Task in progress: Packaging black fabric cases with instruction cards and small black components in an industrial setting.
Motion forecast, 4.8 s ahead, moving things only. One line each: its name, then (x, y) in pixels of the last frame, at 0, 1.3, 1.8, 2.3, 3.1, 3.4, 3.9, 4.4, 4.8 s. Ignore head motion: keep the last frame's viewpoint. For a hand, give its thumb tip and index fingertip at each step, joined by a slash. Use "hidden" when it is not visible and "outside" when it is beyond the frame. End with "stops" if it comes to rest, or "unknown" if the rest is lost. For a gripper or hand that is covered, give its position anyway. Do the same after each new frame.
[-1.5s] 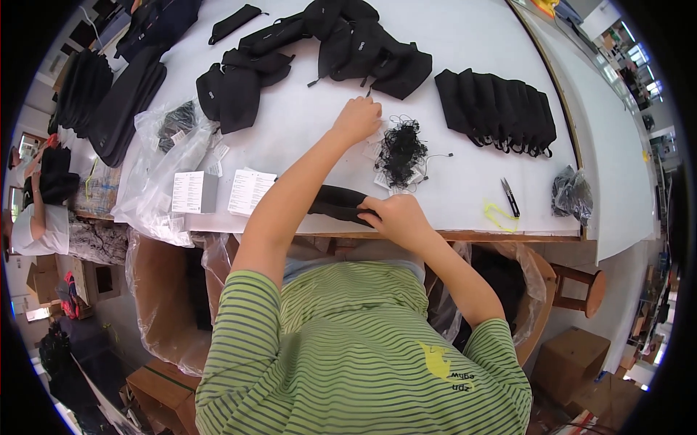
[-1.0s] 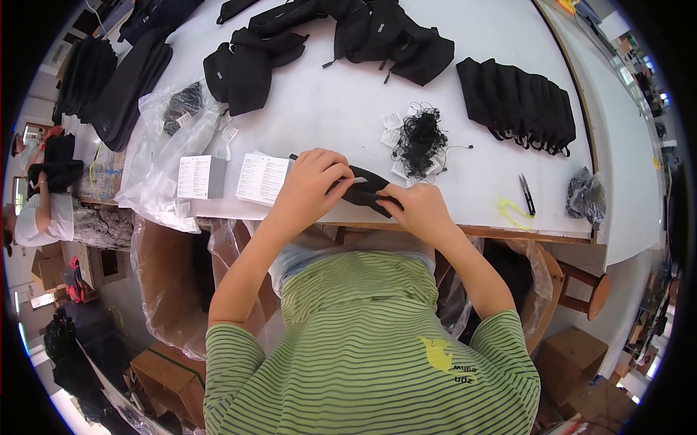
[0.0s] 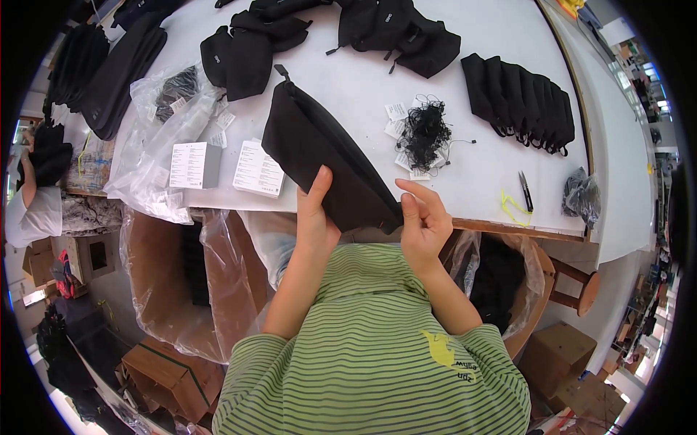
black zippered fabric pouch: (327, 161) (372, 173) (377, 185) (374, 185) (347, 198) (333, 184) (349, 197) (340, 194) (333, 191)
left hand: (323, 167)/(324, 153) (379, 196)/(359, 175) (364, 200)/(365, 192) (351, 192)/(345, 168) (336, 176)/(345, 169) (319, 156)/(336, 154) (344, 167)/(348, 157) (336, 162)/(345, 159) (321, 154)/(337, 162)
right hand: (404, 194)/(399, 178) (384, 197)/(391, 194) (382, 191)/(391, 178) (389, 192)/(390, 181) (379, 207)/(381, 199) (372, 246)/(372, 238) (378, 230)/(378, 223) (364, 250)/(367, 241) (362, 257)/(361, 251)

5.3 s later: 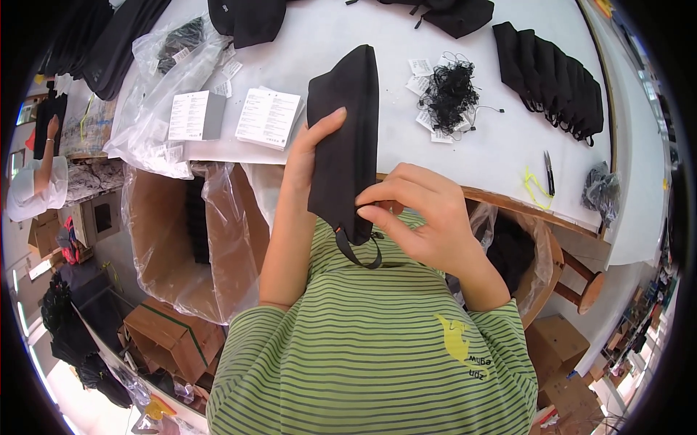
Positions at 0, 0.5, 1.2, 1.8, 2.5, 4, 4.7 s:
black zippered fabric pouch: (345, 145) (336, 134) (330, 134) (335, 137) (378, 157) (508, 54) (508, 54)
black and white instruction card: (268, 117) (268, 117) (268, 117) (268, 117) (268, 117) (258, 117) (339, 142)
thin black tag string: (490, 109) (490, 109) (490, 109) (490, 109) (490, 109) (493, 108) (486, 134)
left hand: (336, 106)/(351, 112) (320, 101)/(338, 107) (308, 106)/(321, 100) (314, 107)/(332, 110) (337, 153)/(320, 130) (251, 123)/(236, 127) (370, 156)/(334, 119)
right hand: (368, 212)/(370, 202) (379, 226)/(384, 208) (387, 213)/(387, 195) (384, 221)/(383, 212) (410, 188)/(415, 169) (488, 110)/(496, 106) (488, 142)/(494, 135)

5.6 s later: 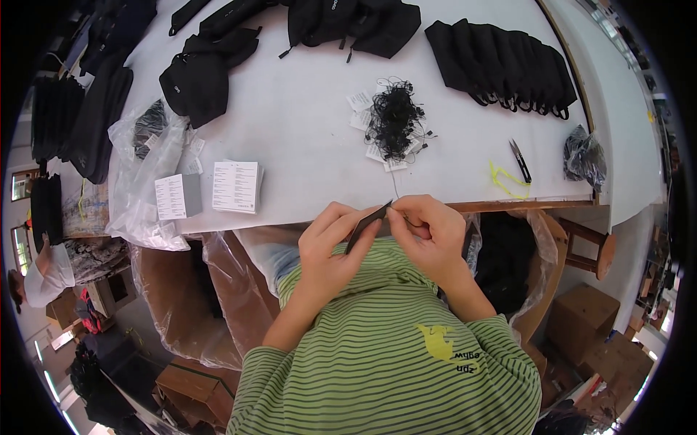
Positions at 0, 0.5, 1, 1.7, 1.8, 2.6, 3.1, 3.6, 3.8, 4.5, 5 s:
black fabric pouch with logo: (325, 15) (325, 15) (325, 15) (325, 15) (325, 15) (324, 92) (315, 104) (306, 120) stops
black fabric pouch with logo: hidden hidden hidden (369, 2) (369, 2) (361, 80) (346, 87) stops
black fabric pouch with loop: hidden hidden hidden hidden hidden (287, 118) (258, 113) stops
black and white instruction card: (367, 225) (378, 249) (374, 245) (362, 201) (372, 162) (397, 188) (393, 194) (333, 204) (355, 193) (365, 179) (363, 194)
thin black tag string: (394, 194) (399, 222) (391, 224) (384, 169) (415, 153) (417, 178) (413, 180) (330, 183) (323, 175) (334, 201) (343, 198)
left hand: (372, 224)/(375, 205) (389, 268)/(384, 223) (375, 252)/(376, 228) (376, 166)/(377, 166) (389, 101)/(386, 77) (293, 79)/(293, 74) (344, 153)/(357, 142) (327, 193)/(323, 185) (306, 183)/(300, 176) (347, 208)/(344, 203) (347, 211)/(344, 205)
right hand: (392, 213)/(397, 208) (396, 226)/(396, 213) (392, 229)/(393, 217) (385, 184)/(385, 183) (398, 163)/(398, 166) (415, 187)/(416, 191) (406, 192)/(407, 195) (340, 190)/(341, 182) (348, 189)/(351, 177) (364, 185)/(365, 191) (361, 192)/(363, 194)

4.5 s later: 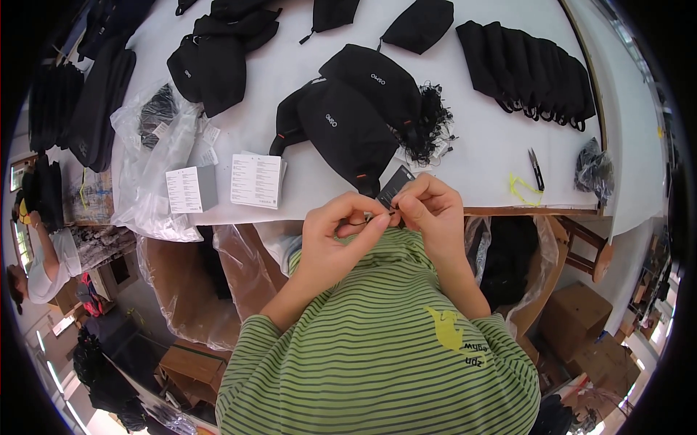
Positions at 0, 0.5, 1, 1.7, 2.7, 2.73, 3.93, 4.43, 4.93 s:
black fabric pouch with logo: (346, 133) (346, 133) (346, 133) (375, 192) (365, 176) (360, 169) (367, 161) stops
black and white instruction card: (396, 185) (394, 201) (391, 212) (388, 245) (418, 216) (402, 202) (435, 201) (386, 204) (473, 205)
thin black tag string: (376, 217) (385, 215) (368, 220) hidden (431, 180) (416, 175) (444, 174) (399, 178) (446, 177)
left hand: (383, 219)/(380, 214) (382, 222)/(379, 215) (382, 217)/(368, 213) (361, 204)/(365, 181) (352, 200)/(350, 189) (352, 199)/(349, 188) (366, 176)/(365, 146) (367, 172)/(366, 147) (365, 172)/(359, 156)
right hand: (402, 199)/(401, 203) (399, 206)/(399, 206) (390, 226)/(397, 227) (399, 184)/(390, 164) (419, 216)/(431, 165) (413, 220)/(426, 177) (480, 201)/(477, 196) (387, 209)/(393, 188) (464, 210)/(472, 195)

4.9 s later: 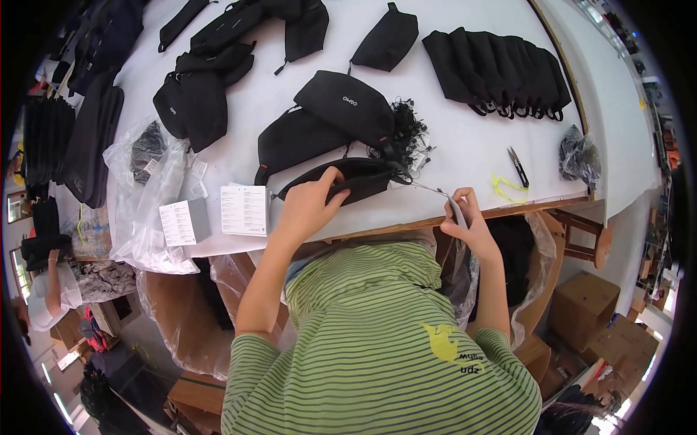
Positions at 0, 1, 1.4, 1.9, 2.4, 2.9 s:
black fabric pouch with logo: (343, 181) (347, 202) (337, 207) (338, 203) stops
clear plastic bag: (143, 203) (143, 203) (143, 203) (156, 194) (158, 186) (144, 198)
left hand: (347, 193)/(341, 178) (347, 224)/(343, 210) (346, 222)/(344, 206) (150, 206)/(149, 203) (154, 185)/(148, 188) (144, 201)/(140, 195)
right hand: (448, 218)/(455, 202) (379, 189)/(388, 185) (362, 219)/(372, 205) (372, 208)/(379, 198) (377, 209)/(385, 201) (373, 206)/(379, 197)

